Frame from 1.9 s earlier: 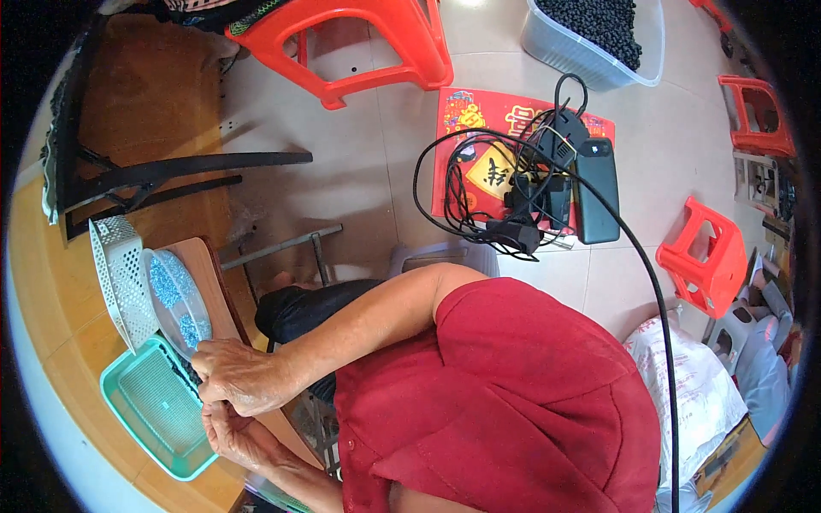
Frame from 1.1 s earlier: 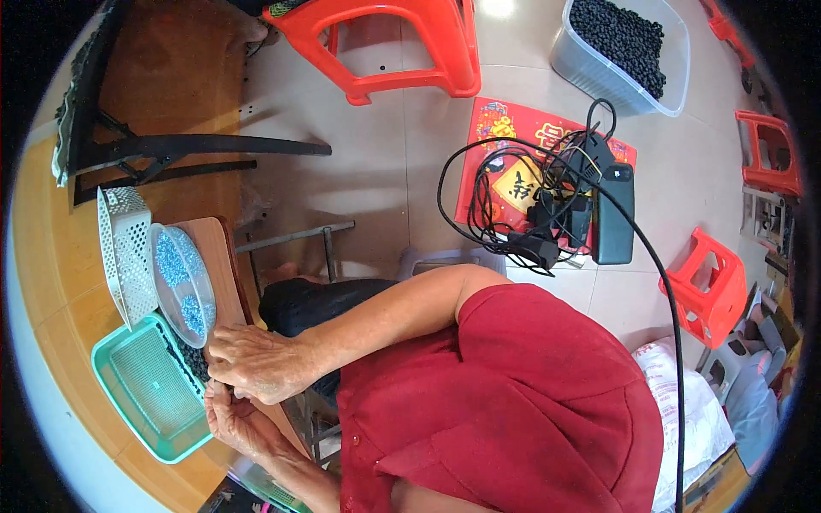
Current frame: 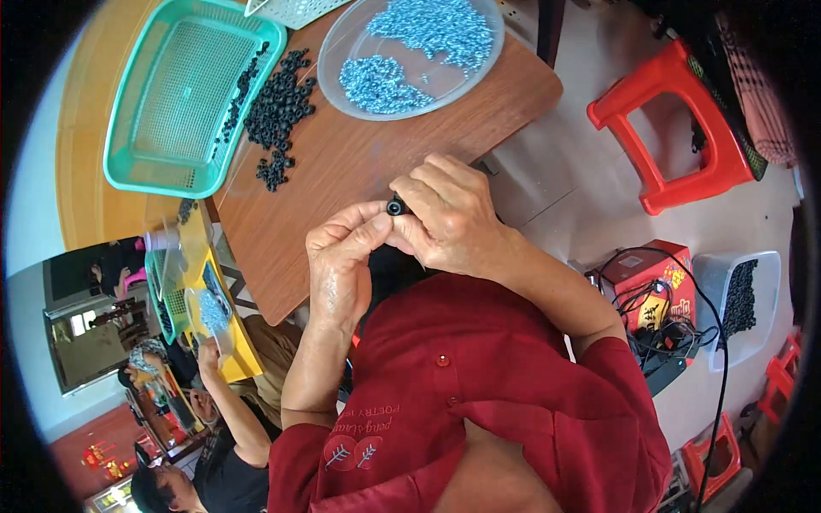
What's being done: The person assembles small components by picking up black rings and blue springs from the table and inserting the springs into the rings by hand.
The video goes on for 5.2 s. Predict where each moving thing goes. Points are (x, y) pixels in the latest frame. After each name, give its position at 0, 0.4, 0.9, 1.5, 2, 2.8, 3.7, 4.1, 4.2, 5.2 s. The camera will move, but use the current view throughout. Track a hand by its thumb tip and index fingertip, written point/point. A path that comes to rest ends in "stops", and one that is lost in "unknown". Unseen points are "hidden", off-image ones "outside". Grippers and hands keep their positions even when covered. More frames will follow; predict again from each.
black ring: (395, 206) (374, 215) (351, 186) hidden hidden hidden hidden hidden hidden hidden
black ring: hidden hidden hidden hidden hidden (311, 182) (339, 187) (336, 181) (335, 179) (329, 180)
small blue spring: hidden hidden hidden hidden hidden hidden hidden (383, 82) (358, 111) hidden
left hand: (378, 219)/(391, 208) (366, 224)/(375, 208) (346, 192)/(357, 186) outside/(239, 3) (293, 169)/(281, 159) (301, 189)/(310, 177) (334, 192)/(339, 181) (327, 186)/(337, 176) (325, 186)/(336, 173) (320, 189)/(327, 174)
right hand: (402, 218)/(416, 208) (378, 231)/(386, 216) (363, 207)/(369, 192) (341, 205)/(328, 177) (348, 213)/(335, 196) (332, 181)/(321, 164) (432, 72)/(432, 73) (398, 86)/(395, 81) (368, 114)/(364, 108) (334, 191)/(318, 176)

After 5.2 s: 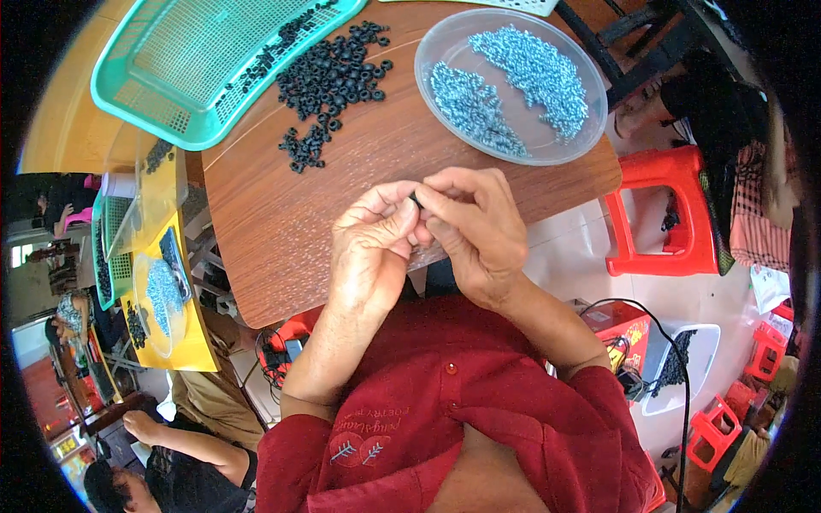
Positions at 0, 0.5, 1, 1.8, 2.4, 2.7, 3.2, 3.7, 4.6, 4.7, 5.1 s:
black ring: (416, 198) (365, 207) (350, 206) (400, 198) (446, 192) (460, 203) (442, 213) (442, 217) (434, 221) (432, 220) (427, 222)
left hand: (405, 204)/(412, 189) (357, 211)/(366, 200) (341, 213)/(350, 202) (347, 189)/(358, 172) (437, 203)/(441, 176) (444, 207)/(447, 192) (434, 219)/(432, 201) (437, 224)/(433, 203) (422, 217)/(428, 212) (416, 214)/(424, 211) (413, 212)/(421, 210)
right hand: (434, 216)/(427, 196) (372, 156)/(361, 142) (334, 142)/(328, 138) (380, 213)/(390, 202) (473, 212)/(479, 207) (486, 215)/(490, 204) (459, 216)/(461, 200) (460, 218)/(465, 211) (445, 220)/(446, 211) (446, 220)/(444, 210) (440, 218)/(433, 205)

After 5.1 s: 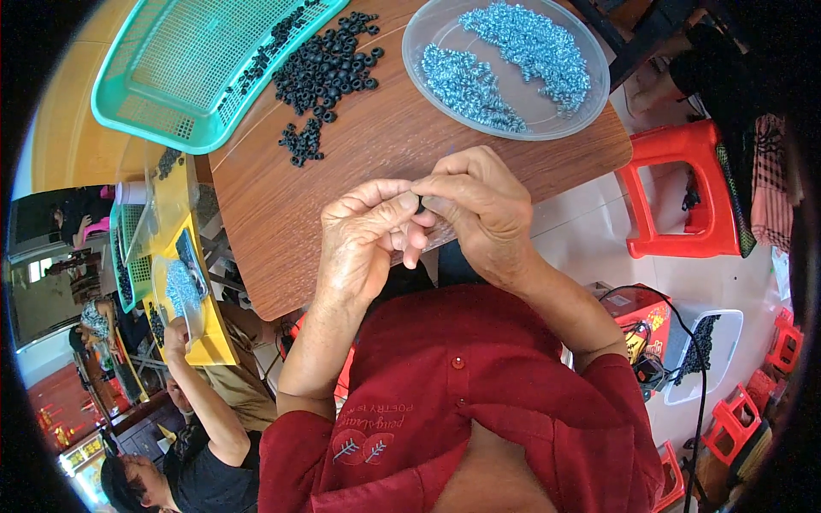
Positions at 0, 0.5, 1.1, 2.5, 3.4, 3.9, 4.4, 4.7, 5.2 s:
black ring: hidden hidden hidden hidden hidden (345, 132) (352, 167) (361, 178) (376, 182)
left hand: (403, 195)/(414, 192) (398, 197)/(413, 202) (396, 203)/(406, 203) (398, 205)/(408, 209) (339, 123)/(328, 116) (338, 135)/(331, 124) (338, 171)/(340, 160) (350, 176)/(356, 163) (365, 188)/(378, 176)
right hand: (433, 200)/(422, 187) (428, 201)/(421, 190) (424, 210)/(414, 195) (415, 222)/(406, 190) outside (410, 9)/outside (369, 168)/(362, 156) (370, 179)/(372, 170) (401, 163)/(403, 154)

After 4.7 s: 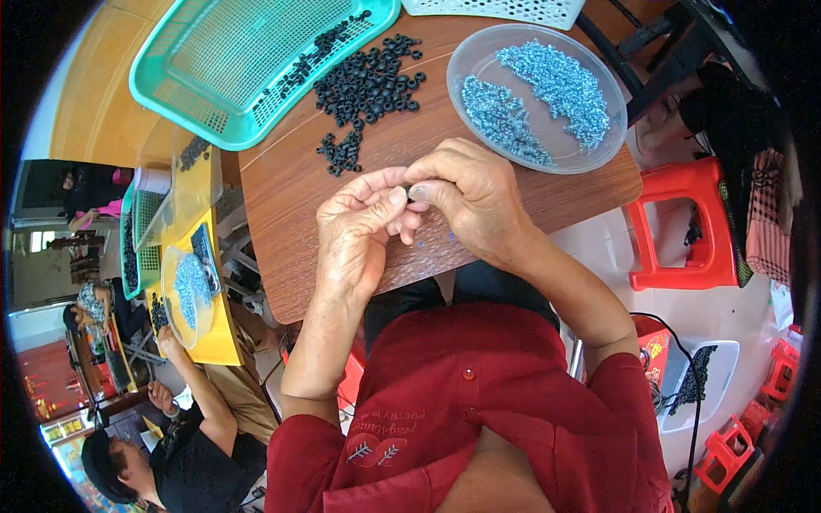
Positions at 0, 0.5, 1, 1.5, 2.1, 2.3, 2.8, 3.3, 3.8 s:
black ring: (408, 194) (419, 199) (418, 208) (425, 210) stops
left hand: (398, 190)/(403, 179) (409, 203)/(420, 194) (415, 212)/(420, 207) (420, 211)/(427, 209) (419, 214)/(423, 209) (418, 213)/(423, 209) (420, 213)/(423, 209) stops
right hand: (417, 195)/(420, 187) (446, 184)/(449, 176) (540, 113)/(536, 102) (564, 99)/(553, 93) (574, 114)/(565, 108) (590, 125)/(585, 123) (575, 137)/(572, 126) (538, 106)/(536, 106) (543, 120)/(545, 116)

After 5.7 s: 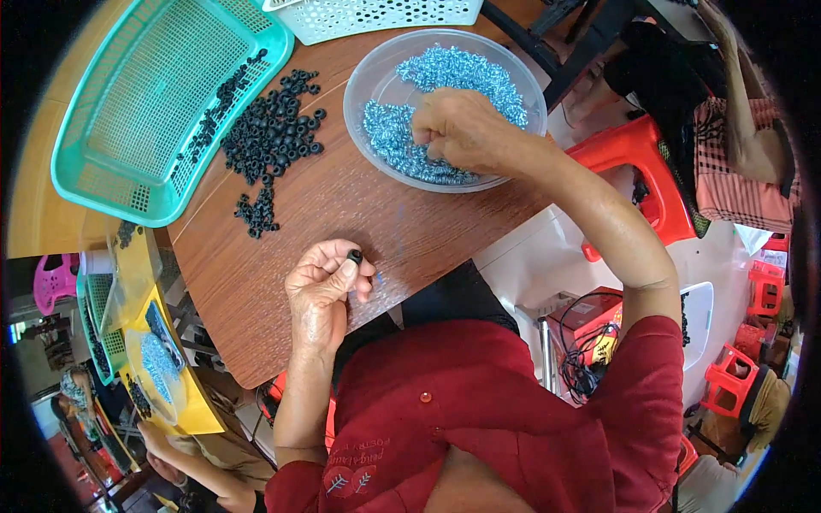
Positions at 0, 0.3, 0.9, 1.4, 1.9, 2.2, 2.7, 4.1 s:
black ring: (355, 256) (355, 257) (384, 193) (363, 214) (352, 224) (355, 233) (322, 262) (306, 251)
small blue spring: hidden (445, 137) (400, 199) (375, 220) (364, 230) (358, 231) hidden hidden
left hand: (351, 260)/(352, 251) (351, 261)/(354, 253) (385, 203)/(379, 187) (364, 222)/(358, 207) (354, 233)/(345, 213) (357, 244)/(348, 222) (322, 268)/(321, 255) (307, 259)/(300, 244)
right hand: (434, 149)/(431, 142) (453, 139)/(452, 127) (416, 205)/(420, 193) (386, 225)/(386, 210) (376, 240)/(384, 228) (371, 238)/(373, 227) (347, 259)/(326, 248) (330, 267)/(328, 262)

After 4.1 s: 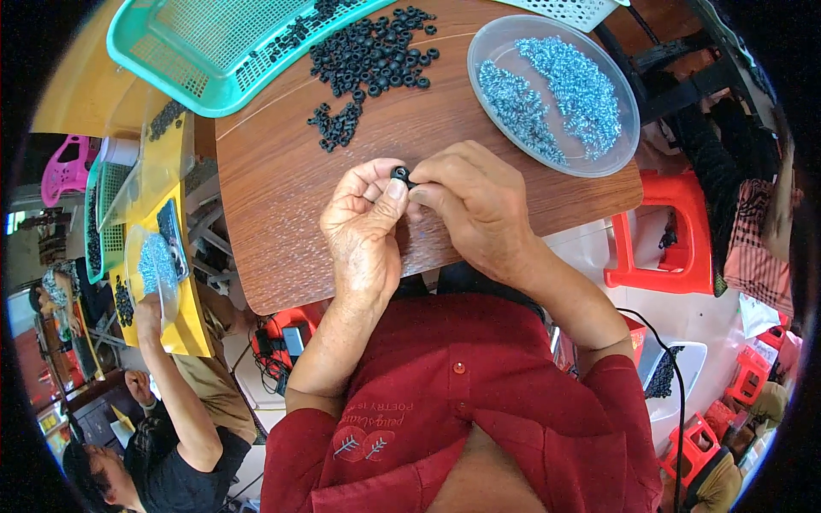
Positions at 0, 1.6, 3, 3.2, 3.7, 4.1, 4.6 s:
black ring: (400, 174) (455, 208) (465, 176) hidden hidden hidden hidden
left hand: (400, 183)/(394, 166) (444, 208)/(444, 201) (449, 177)/(465, 187) (433, 156)/(442, 152) (362, 163)/(361, 149) (378, 174)/(376, 163) (347, 178)/(343, 167)
right hand: (425, 198)/(429, 191) (464, 213)/(462, 195) (474, 197)/(484, 179) (549, 3)/outside outside (565, 109)/(555, 104) (566, 110)/(562, 105)

